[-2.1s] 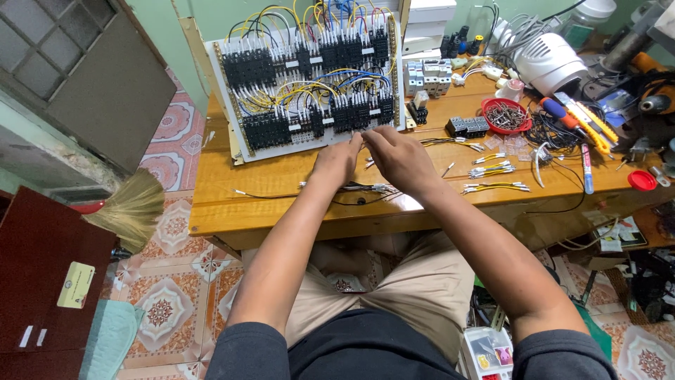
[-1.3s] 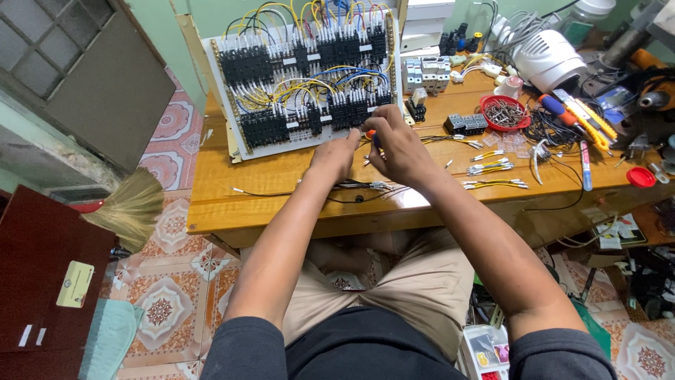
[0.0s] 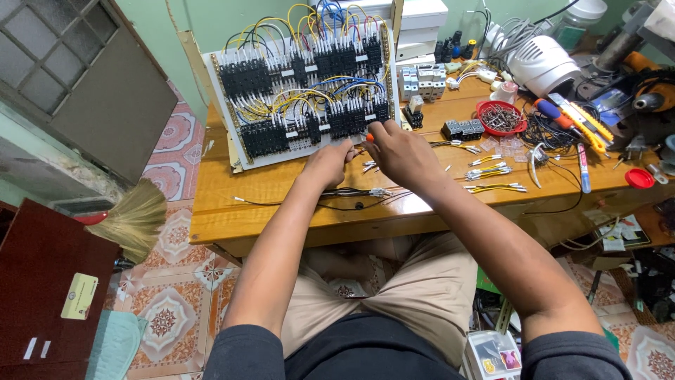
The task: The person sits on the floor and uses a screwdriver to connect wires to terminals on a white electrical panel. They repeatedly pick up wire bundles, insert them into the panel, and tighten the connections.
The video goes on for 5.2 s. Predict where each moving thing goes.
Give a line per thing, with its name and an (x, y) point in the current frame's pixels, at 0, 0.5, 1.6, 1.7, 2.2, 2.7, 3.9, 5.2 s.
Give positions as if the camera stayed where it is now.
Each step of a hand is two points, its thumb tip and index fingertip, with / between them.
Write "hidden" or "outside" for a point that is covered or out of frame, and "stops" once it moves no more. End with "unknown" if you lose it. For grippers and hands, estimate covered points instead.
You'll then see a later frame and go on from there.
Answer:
orange and blue screwdriver: (371, 138) (371, 147) (367, 148) (366, 147) (364, 147) (359, 145) stops
left hand: (338, 174)/(347, 161) (347, 163)/(352, 154) (350, 151)/(353, 154) (352, 151)/(353, 155) (351, 150)/(353, 152) (348, 151)/(352, 153) (342, 151)/(346, 156) (348, 154)/(346, 163)
right hand: (372, 145)/(374, 131) (373, 147)/(372, 136) (366, 153)/(376, 149) (365, 152)/(374, 147) (362, 153)/(373, 148) (354, 150)/(355, 144) (356, 152)/(344, 145) (358, 150)/(359, 137)

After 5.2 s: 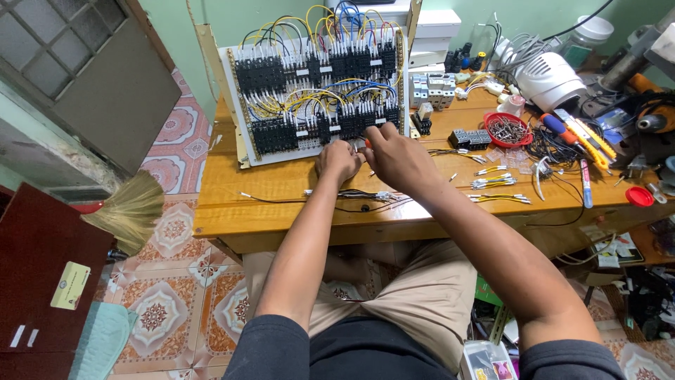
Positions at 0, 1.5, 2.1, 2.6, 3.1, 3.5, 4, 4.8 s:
orange and blue screwdriver: (369, 144) (386, 156) (559, 272) (537, 279) (525, 276) (518, 278) (499, 275) (503, 270)
short red wire with white ends: hidden (364, 157) (361, 140) (491, 273) (488, 271) (481, 258) (469, 264) (473, 257)
left hand: (357, 156)/(355, 165) (358, 159)/(359, 161) (368, 141)/(367, 154) (490, 269)/(476, 274) (487, 271)/(479, 262) (477, 257)/(466, 253) (461, 264)/(461, 265) (468, 266)/(460, 265)
right hand: (370, 152)/(372, 138) (375, 161)/(385, 148) (567, 266)/(566, 260) (507, 276)/(507, 265) (497, 274)/(497, 275) (490, 266)/(493, 271) (474, 270)/(479, 271) (477, 260)/(483, 261)

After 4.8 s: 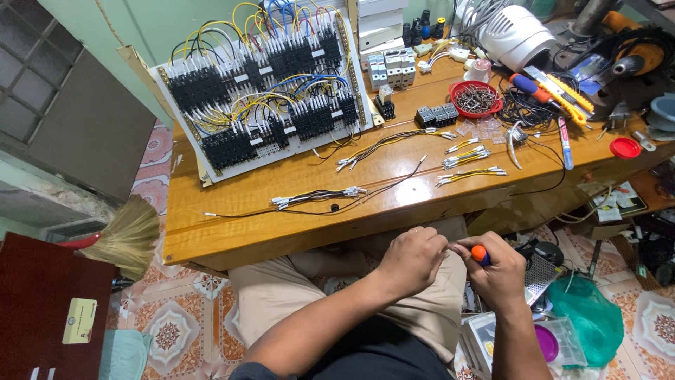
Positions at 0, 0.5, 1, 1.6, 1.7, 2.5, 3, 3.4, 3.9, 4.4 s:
orange and blue screwdriver: (480, 254) (486, 257) (517, 254) (532, 265) (529, 265) (512, 264) (509, 264) (507, 266) (505, 263) (490, 260)
short red wire with white ends: (450, 244) (449, 243) (451, 212) (454, 162) (458, 162) (472, 176) (475, 174) (475, 174) hidden hidden
short yellow wire with white ends: (463, 144) (463, 144) (463, 144) (463, 144) (463, 144) (463, 144) (463, 144) (465, 145) (445, 150) (349, 156)
left hand: (445, 254)/(437, 254) (439, 247)/(435, 245) (432, 220)/(433, 214) (446, 163)/(446, 159) (449, 164)/(450, 160) (451, 187)/(453, 174) (453, 180)/(451, 178) (452, 158)/(449, 159) (444, 154)/(443, 154) (361, 151)/(357, 146)
right hand: (452, 248)/(460, 247) (458, 249)/(465, 247) (493, 235)/(501, 229) (508, 247)/(512, 248) (506, 248)/(510, 249) (490, 249)/(492, 250) (487, 250)/(489, 251) (485, 252)/(487, 252) (484, 253)/(486, 252) (468, 253)/(470, 251)

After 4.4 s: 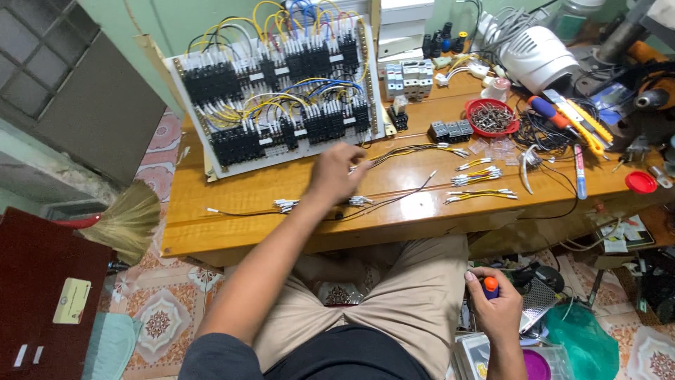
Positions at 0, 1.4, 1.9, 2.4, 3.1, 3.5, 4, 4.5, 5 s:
orange and blue screwdriver: (490, 286) hidden hidden hidden (393, 138) (386, 138) (375, 138) stops
left hand: (369, 162)/(365, 156) (363, 161)/(355, 153) (366, 163)/(361, 156) (368, 160)/(373, 155) (354, 160)/(365, 152) stops

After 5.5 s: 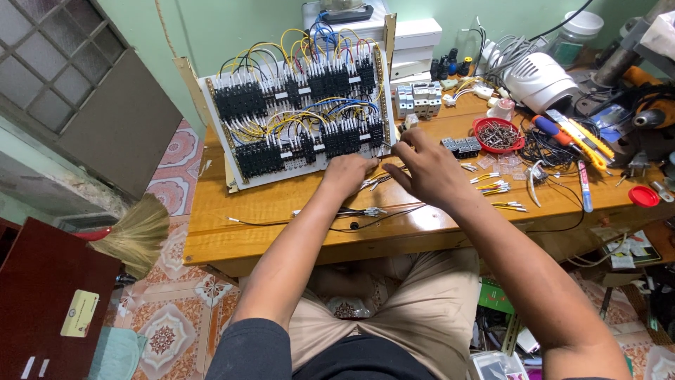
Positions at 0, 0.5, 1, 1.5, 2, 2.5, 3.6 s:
right hand: (395, 162)/(397, 153) (390, 164)/(394, 156) (401, 166)/(400, 156) (399, 158)/(404, 140) (405, 162)/(403, 148) (402, 160)/(402, 144) (397, 156)/(407, 150)

